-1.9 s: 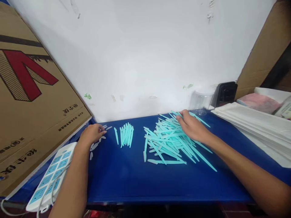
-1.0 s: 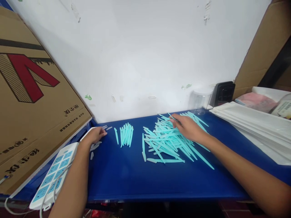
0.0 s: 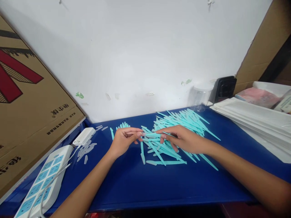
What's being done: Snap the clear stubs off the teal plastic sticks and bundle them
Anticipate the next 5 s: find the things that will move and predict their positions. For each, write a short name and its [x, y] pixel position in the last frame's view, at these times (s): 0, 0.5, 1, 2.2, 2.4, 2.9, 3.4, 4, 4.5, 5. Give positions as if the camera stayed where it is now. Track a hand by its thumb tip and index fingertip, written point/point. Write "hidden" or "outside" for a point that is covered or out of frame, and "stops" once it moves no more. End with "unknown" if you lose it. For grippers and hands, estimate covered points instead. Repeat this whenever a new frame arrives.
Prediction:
teal plastic stick: hidden hidden hidden [181, 110] [172, 117] [159, 131] [157, 133] [157, 135] [157, 135] [158, 139]
clear plastic stub: [144, 134] [144, 133] [149, 137] hidden hidden hidden hidden hidden hidden hidden
clear plastic stub: [105, 128] [105, 128] [105, 128] [110, 123] [123, 122] [143, 131] [146, 132] [146, 133] [147, 134] [151, 139]
left hand: [143, 134]/[144, 132] [142, 132]/[143, 131] [149, 138]/[150, 136] [110, 125]/[112, 123] [122, 122]/[121, 120] [143, 133]/[142, 130] [144, 133]/[143, 130] [144, 132]/[143, 131] [145, 134]/[144, 132] [153, 139]/[151, 138]
right hand: [162, 136]/[157, 141] [163, 135]/[160, 142] [161, 139]/[150, 136] [180, 111]/[175, 107] [171, 118]/[170, 119] [163, 135]/[156, 131] [163, 134]/[156, 132] [163, 135]/[156, 133] [162, 136]/[157, 136] [159, 139]/[155, 138]

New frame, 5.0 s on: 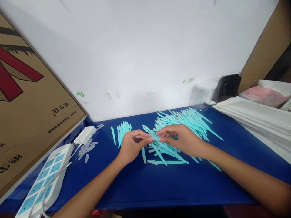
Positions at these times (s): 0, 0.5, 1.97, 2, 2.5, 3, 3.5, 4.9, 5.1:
bundle of teal plastic sticks: [123, 130] [123, 130] [124, 122] [125, 121] [155, 115] [165, 116] [166, 116] [163, 120] [163, 120]
clear plastic stub: hidden hidden hidden hidden hidden hidden [110, 126] [119, 126] [122, 128]
left hand: [154, 139]/[152, 137] [110, 132]/[105, 135] [96, 127]/[97, 124] [96, 127]/[97, 124] [101, 128]/[104, 128] unknown
right hand: [161, 139]/[156, 137] [163, 122]/[165, 126] [122, 132]/[126, 128] [124, 132]/[127, 128] [153, 123]/[162, 126] [162, 121]/[165, 126] [163, 122]/[164, 124] [160, 126]/[165, 132] [160, 126]/[165, 131]

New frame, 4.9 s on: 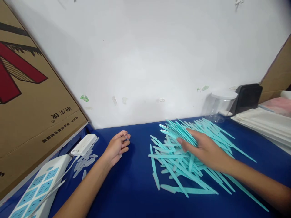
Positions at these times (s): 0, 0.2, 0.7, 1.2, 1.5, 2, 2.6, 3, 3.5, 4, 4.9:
bundle of teal plastic sticks: [182, 133] [182, 133] [180, 134] [181, 134] [180, 134] [179, 135] [180, 137] [177, 143] [178, 142] [179, 147] [182, 136]
clear plastic stub: [126, 137] [128, 139] [135, 140] [137, 140] [135, 142] [146, 142] [148, 137] [150, 139] [150, 139] [157, 150] [129, 156]
left hand: [130, 138]/[126, 135] [130, 140]/[127, 136] [134, 139]/[133, 137] [137, 140]/[138, 138] [134, 140]/[136, 140] [143, 141]/[144, 138] [145, 139]/[146, 139] [145, 140]/[148, 137] [143, 141]/[148, 139] [152, 149]/[156, 151] [135, 144]/[135, 143]
right hand: [179, 140]/[184, 147] [179, 140]/[184, 146] [179, 142]/[186, 147] [179, 143]/[186, 149] [178, 144]/[186, 149] [177, 144]/[184, 149] [176, 145]/[187, 158] [176, 150]/[182, 156] [177, 151]/[182, 155] [180, 158]/[186, 159] [178, 145]/[190, 158]

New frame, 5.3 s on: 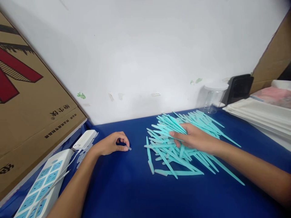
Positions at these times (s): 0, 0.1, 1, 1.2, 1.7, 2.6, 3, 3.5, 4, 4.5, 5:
bundle of teal plastic sticks: [174, 126] [174, 126] [171, 131] [171, 131] [172, 130] [168, 136] [167, 134] [167, 135] [169, 133] [183, 114] [178, 119]
clear plastic stub: [129, 148] [134, 142] [149, 137] [148, 135] [148, 136] [152, 143] [148, 138] [148, 138] [152, 140] [150, 138] hidden
left hand: [129, 150]/[129, 148] [136, 143]/[134, 143] [146, 138]/[147, 135] [146, 137]/[146, 134] [146, 138]/[147, 135] [153, 144]/[152, 142] [148, 136]/[148, 136] [148, 136]/[148, 138] [152, 139]/[153, 138] [149, 137]/[150, 136] [135, 134]/[136, 131]
right hand: [169, 133]/[179, 145] [169, 134]/[179, 145] [167, 139]/[177, 151] [167, 138]/[177, 151] [167, 138]/[177, 150] [164, 143]/[175, 156] [164, 140]/[173, 154] [163, 144]/[172, 153] [166, 139]/[170, 147] [179, 118]/[185, 125] [175, 123]/[181, 126]

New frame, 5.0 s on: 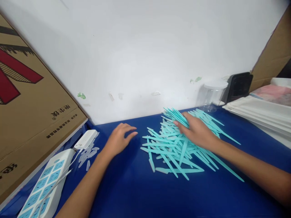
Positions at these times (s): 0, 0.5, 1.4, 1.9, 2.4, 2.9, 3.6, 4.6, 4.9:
pile of clear plastic stubs: [88, 155] [83, 163] [89, 153] [98, 146] [104, 144] [105, 144] [132, 136] [135, 127] [135, 127]
clear plastic stub: hidden hidden hidden hidden hidden hidden hidden [137, 131] [140, 124]
left hand: [136, 133]/[137, 130] [99, 158]/[95, 145] [109, 150]/[101, 137] [116, 140]/[107, 132] [107, 143]/[99, 135] [114, 137]/[104, 129] [140, 127]/[136, 121] [140, 131]/[138, 133] [142, 125]/[143, 121]
right hand: [175, 122]/[181, 125] [176, 124]/[184, 128] [176, 124]/[183, 127] [175, 125]/[182, 128] [175, 125]/[182, 128] [175, 125]/[182, 129] [175, 125]/[181, 129] [172, 127]/[177, 130] [171, 130]/[176, 137]

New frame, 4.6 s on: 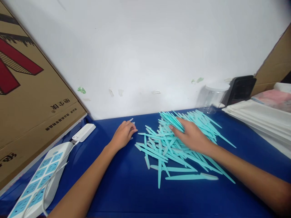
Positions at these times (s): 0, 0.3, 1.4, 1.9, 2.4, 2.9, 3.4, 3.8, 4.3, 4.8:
bundle of teal plastic sticks: [173, 122] [172, 122] [171, 124] [170, 126] [169, 128] [171, 125] [172, 122] [171, 124] [170, 127] [169, 130]
clear plastic stub: [135, 128] [137, 122] [149, 128] [148, 128] [148, 134] hidden hidden hidden hidden hidden
clear plastic stub: hidden hidden hidden hidden hidden hidden [133, 139] [141, 130] [149, 131] [154, 137]
left hand: [137, 129]/[136, 131] [139, 123]/[141, 119] [147, 129]/[147, 125] [145, 127]/[146, 128] [150, 132]/[150, 135] [135, 128]/[133, 128] [136, 140]/[133, 140] [142, 128]/[143, 128] [147, 132]/[148, 129] [152, 137]/[152, 135]
right hand: [169, 126]/[174, 130] [167, 129]/[172, 136] [165, 133]/[172, 141] [165, 134]/[173, 142] [164, 137]/[172, 144] [167, 131]/[174, 141] [167, 130]/[170, 134] [167, 131]/[172, 142] [166, 133]/[171, 142] [163, 139]/[169, 144]

